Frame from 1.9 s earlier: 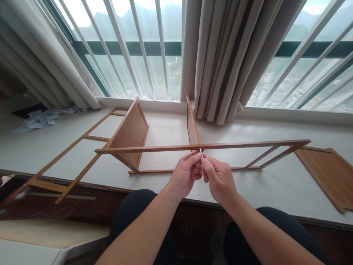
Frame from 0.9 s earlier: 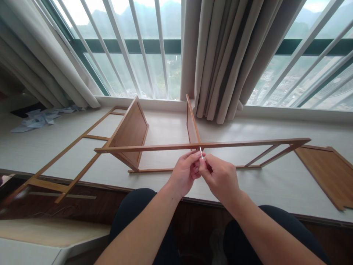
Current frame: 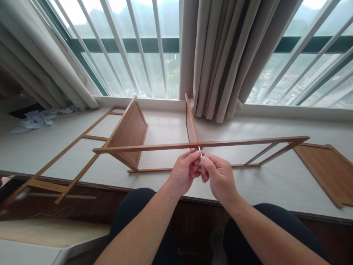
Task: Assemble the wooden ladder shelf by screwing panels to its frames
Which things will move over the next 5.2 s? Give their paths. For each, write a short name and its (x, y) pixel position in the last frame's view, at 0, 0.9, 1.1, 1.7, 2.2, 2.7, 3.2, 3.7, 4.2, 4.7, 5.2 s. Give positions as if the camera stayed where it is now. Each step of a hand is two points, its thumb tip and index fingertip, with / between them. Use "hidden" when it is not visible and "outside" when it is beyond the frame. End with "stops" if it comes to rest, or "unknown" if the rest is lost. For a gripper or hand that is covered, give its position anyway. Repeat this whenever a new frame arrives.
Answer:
right hand: (203, 157)/(206, 176) (202, 159)/(205, 170) (202, 160)/(206, 171) (201, 157)/(201, 171) (201, 157)/(201, 170) (201, 158)/(202, 169) (201, 157)/(202, 171) (200, 158)/(201, 170) (201, 156)/(202, 171) (200, 157)/(202, 169) (201, 155)/(205, 172)

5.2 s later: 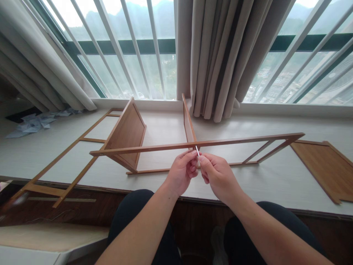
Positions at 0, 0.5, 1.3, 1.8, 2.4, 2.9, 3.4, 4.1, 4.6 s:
right hand: (198, 155)/(203, 172) (200, 156)/(205, 173) (198, 158)/(198, 172) (199, 158)/(201, 170) (198, 159)/(201, 168) (201, 160)/(195, 153) (202, 161)/(192, 152) (196, 160)/(201, 168) (195, 160)/(196, 170)

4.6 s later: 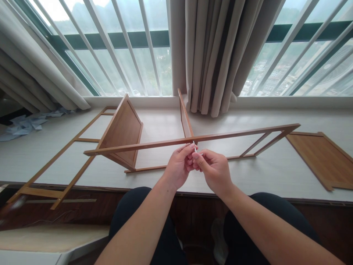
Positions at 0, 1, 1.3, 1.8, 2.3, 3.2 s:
left hand: (197, 144)/(197, 150) (197, 144)/(198, 149) (197, 144)/(198, 149) (197, 144)/(198, 150) (197, 144)/(197, 149) (189, 161)/(188, 149)
right hand: (192, 155)/(193, 165) (195, 152)/(197, 164) (195, 151)/(196, 165) (196, 150)/(200, 168) (196, 150)/(200, 168) (199, 149)/(199, 156)

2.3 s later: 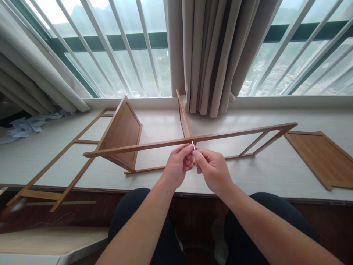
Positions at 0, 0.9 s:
left hand: (195, 145)/(196, 150) (188, 162)/(187, 149)
right hand: (194, 151)/(198, 169) (198, 149)/(198, 157)

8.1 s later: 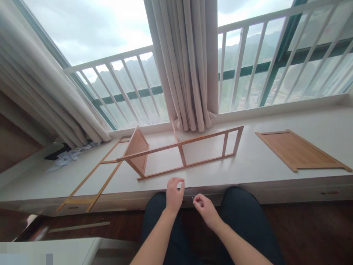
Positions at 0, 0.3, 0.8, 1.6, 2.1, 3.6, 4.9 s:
wooden ladder shelf frame with attached panels: (180, 146) (180, 146) (181, 151) (184, 167) stops
small screw: (183, 181) (182, 167) (182, 173) (185, 188) (185, 190) (188, 193) hidden
left hand: (183, 183)/(185, 182) (181, 171)/(182, 164) (180, 175)/(183, 171) (182, 190)/(186, 186) (183, 191)/(186, 186) (184, 204)/(185, 202) (190, 200)/(191, 202)
right hand: (193, 202)/(195, 205) (192, 206)/(193, 208) (192, 206)/(194, 208) (186, 194)/(188, 197) (186, 191)/(188, 194) (187, 190)/(187, 195) (193, 208)/(185, 194)

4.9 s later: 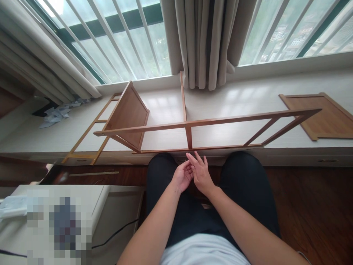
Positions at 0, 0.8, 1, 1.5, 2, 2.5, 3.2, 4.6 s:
right hand: (194, 167)/(187, 155) (191, 164)/(192, 168) (191, 163)/(192, 167) (190, 162)/(191, 165) (193, 160)/(191, 166) (192, 160)/(191, 166) (192, 161)/(191, 166) (189, 164)/(192, 165)

